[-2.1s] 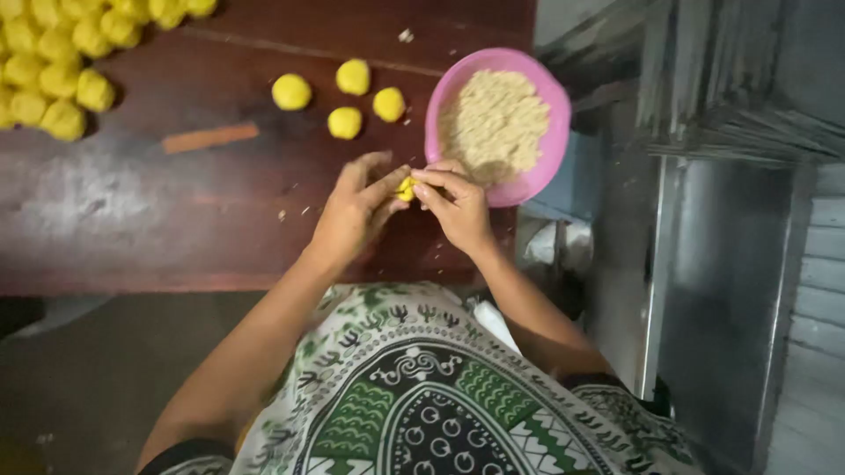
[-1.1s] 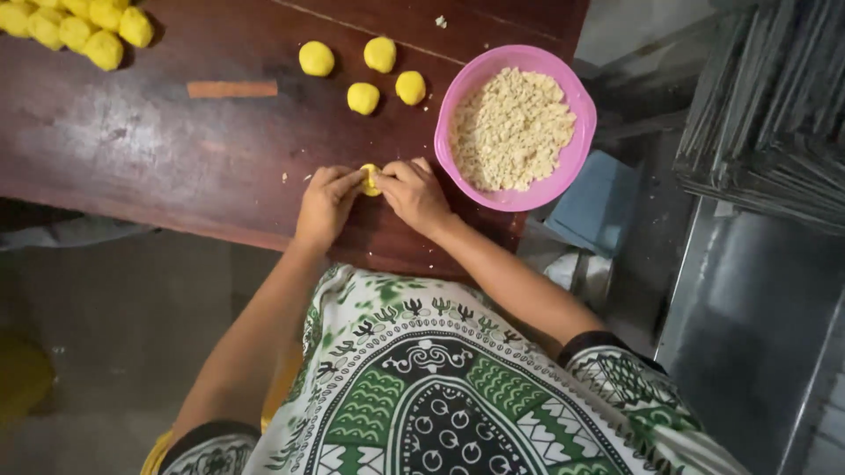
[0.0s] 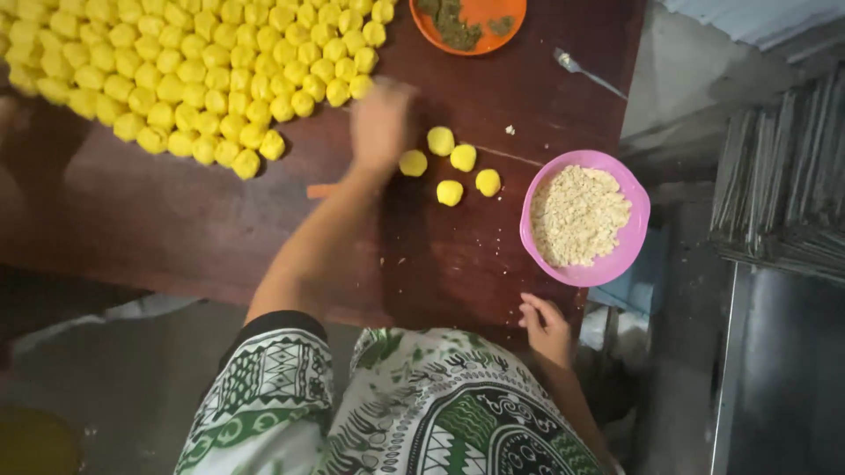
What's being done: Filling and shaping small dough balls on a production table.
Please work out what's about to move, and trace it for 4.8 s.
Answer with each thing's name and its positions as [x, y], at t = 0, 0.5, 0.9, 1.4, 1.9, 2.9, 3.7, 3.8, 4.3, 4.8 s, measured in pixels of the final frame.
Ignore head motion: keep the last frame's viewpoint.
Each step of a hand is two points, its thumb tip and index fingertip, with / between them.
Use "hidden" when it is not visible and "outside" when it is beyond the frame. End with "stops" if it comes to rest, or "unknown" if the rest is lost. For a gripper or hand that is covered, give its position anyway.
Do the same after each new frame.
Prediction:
yellow dough ball: hidden hidden [422, 259] hidden hidden [544, 230] [566, 226] [569, 227] [578, 240] [568, 237]
yellow dough ball: hidden hidden [434, 263] [477, 282] stops
left hand: [404, 114]/[412, 92] [416, 182]/[415, 175] [414, 266]/[430, 236] [437, 207]/[420, 167] [428, 222]/[421, 199] [540, 219]/[543, 218] [561, 226]/[562, 207] [563, 226]/[564, 208] [578, 237]/[586, 224] [556, 229]/[558, 219]
right hand: [525, 307]/[524, 295] [502, 288]/[498, 274] [445, 274]/[446, 267] [496, 307]/[491, 299] [555, 270]/[563, 245] [582, 236]/[585, 220] [576, 226]/[577, 217] [583, 229]/[579, 223] [573, 244]/[571, 226] [569, 243]/[569, 223]

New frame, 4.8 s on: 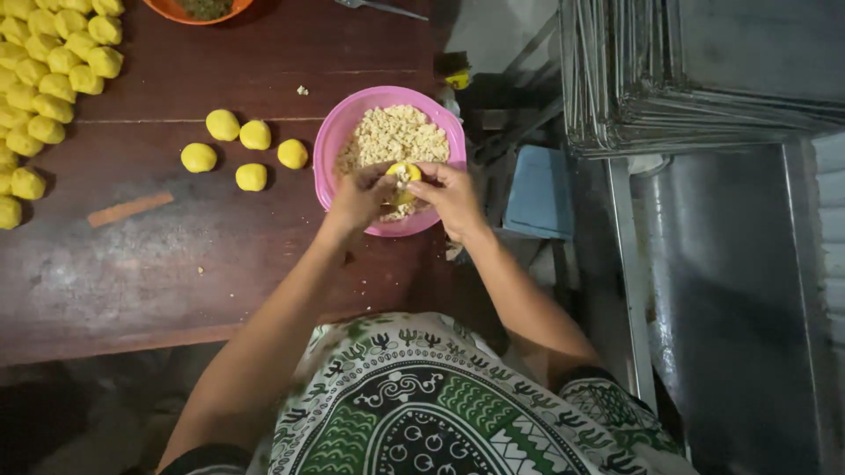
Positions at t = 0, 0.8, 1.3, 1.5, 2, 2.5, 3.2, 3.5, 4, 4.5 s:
yellow dough ball: [403, 181] [395, 181] [338, 236] [325, 243] [295, 259] [282, 243] [272, 137] [268, 87] stops
yellow dough ball: [348, 260] [348, 260] [348, 260] [348, 260] [348, 260] [348, 260] [348, 260] [345, 248] [268, 267] [287, 262]
left hand: [394, 176]/[397, 165] [385, 174]/[384, 161] [308, 256]/[296, 239] [259, 265]/[254, 257] [259, 288]/[231, 258] [249, 270]/[212, 254] [301, 112]/[278, 73] [248, 136]/[219, 109] [263, 278]/[261, 251] [294, 204]/[259, 167]
right hand: [412, 185]/[407, 165] [402, 199]/[396, 170] [317, 249]/[305, 231] [270, 263]/[262, 255] [264, 271]/[254, 256] [258, 260]/[249, 249] [381, 270]/[381, 257] [345, 264]/[341, 243] [323, 288]/[304, 270] [418, 252]/[412, 243]

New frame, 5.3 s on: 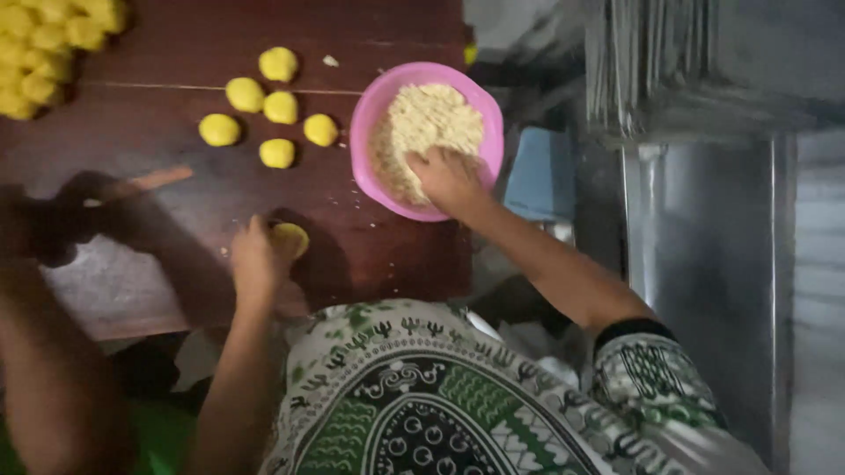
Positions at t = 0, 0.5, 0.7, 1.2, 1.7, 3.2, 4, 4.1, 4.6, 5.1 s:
yellow dough ball: [289, 240] [304, 217] [364, 186] [371, 148] [407, 158] [285, 252] [292, 255] [299, 259] [297, 174] [295, 91]
left hand: [290, 236]/[267, 225] [304, 220]/[295, 207] [353, 175]/[362, 170] [372, 152]/[370, 131] [403, 153]/[407, 131] [260, 280]/[232, 235] [267, 269]/[253, 256] [276, 274]/[262, 259] [278, 116]/[260, 86] [53, 55]/[55, 46]
right hand: [417, 165]/[427, 160] [455, 167]/[453, 160] [432, 166]/[429, 154] [386, 155]/[379, 145] [423, 157]/[417, 140] [282, 263]/[275, 242] [296, 271]/[293, 260] [306, 273]/[302, 267] [337, 238]/[333, 229] [341, 246]/[338, 234]

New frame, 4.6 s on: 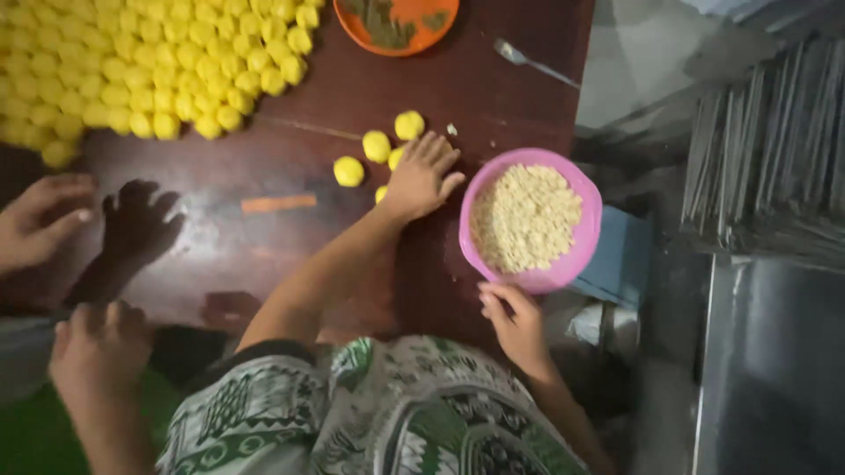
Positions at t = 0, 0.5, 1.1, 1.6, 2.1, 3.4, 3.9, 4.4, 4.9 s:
yellow dough ball: [432, 218] [448, 144] stops
yellow dough ball: hidden hidden [356, 252] hidden hidden [549, 215] [538, 223] [535, 226] [552, 228]
yellow dough ball: hidden hidden [372, 243] [453, 280] stops
left hand: [459, 178]/[454, 150] [295, 91]/[299, 85] [353, 263]/[356, 226] [438, 245]/[426, 206] [446, 251]/[449, 213] [550, 216]/[552, 196] [542, 225]/[545, 201] [538, 229]/[540, 207] [551, 225]/[557, 209]
right hand: [487, 297]/[483, 287] [489, 305]/[486, 292] [374, 259]/[366, 237] [473, 315]/[478, 286] [584, 242]/[594, 224] [567, 228]/[572, 209] [581, 225]/[583, 201] [557, 227]/[552, 214] [561, 237]/[565, 225]

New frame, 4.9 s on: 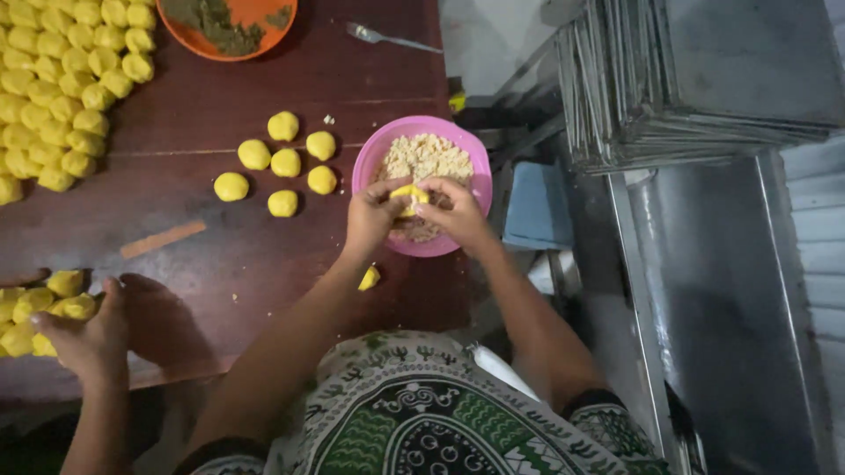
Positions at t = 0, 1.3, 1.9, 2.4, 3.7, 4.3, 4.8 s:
yellow dough ball: [409, 199] [255, 292] [254, 297] [254, 310] [194, 133] stops
yellow dough ball: [368, 277] [368, 277] [368, 277] [368, 277] [368, 277] [335, 274] [305, 271]
left hand: [405, 196]/[408, 179] [234, 315]/[224, 275] [242, 316]/[229, 293] [249, 318]/[232, 307] [153, 313]/[142, 286] [300, 238]/[264, 203] [324, 208]/[300, 171]
right hand: [416, 205]/[417, 192] [266, 299]/[251, 271] [260, 307]/[256, 295] [280, 320]/[270, 299] [225, 328]/[204, 291] [402, 274]/[398, 265] [432, 206]/[435, 198]

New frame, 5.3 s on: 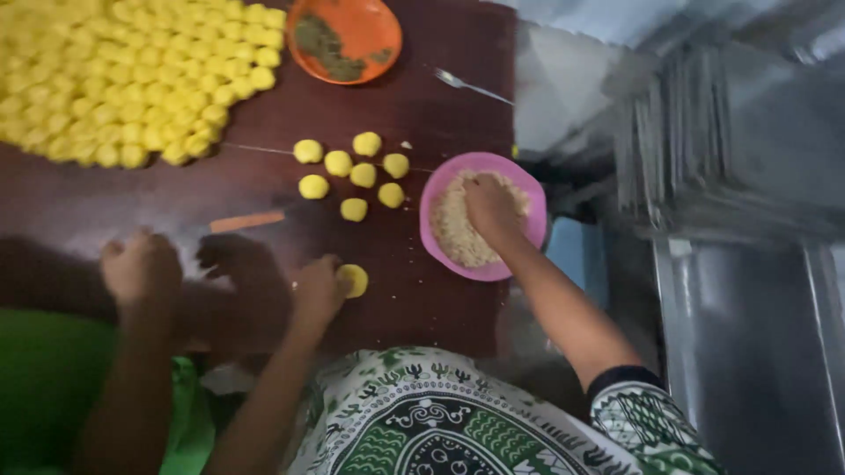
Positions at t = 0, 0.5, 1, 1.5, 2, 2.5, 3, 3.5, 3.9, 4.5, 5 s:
yellow dough ball: [351, 280] [356, 262] [443, 210] [451, 216] [437, 223] [352, 264] [335, 285] [333, 296] [329, 292] [322, 210] [316, 142]
left hand: [346, 279]/[334, 260] [353, 262]/[352, 252] [446, 213]/[448, 203] [457, 218]/[457, 201] [439, 229]/[441, 211] [348, 284]/[337, 245] [320, 300]/[314, 265] [322, 309]/[319, 294] [315, 303]/[307, 285] [292, 134]/[288, 117] [231, 88]/[232, 77]
right hand: [468, 184]/[471, 186] [492, 201]/[489, 201] [460, 225]/[457, 211] [481, 220]/[481, 200] [445, 231]/[449, 219] [360, 274]/[351, 253] [345, 294]/[337, 271] [340, 305]/[334, 280] [342, 307]/[338, 299] [418, 298]/[410, 287] [455, 292]/[452, 279]

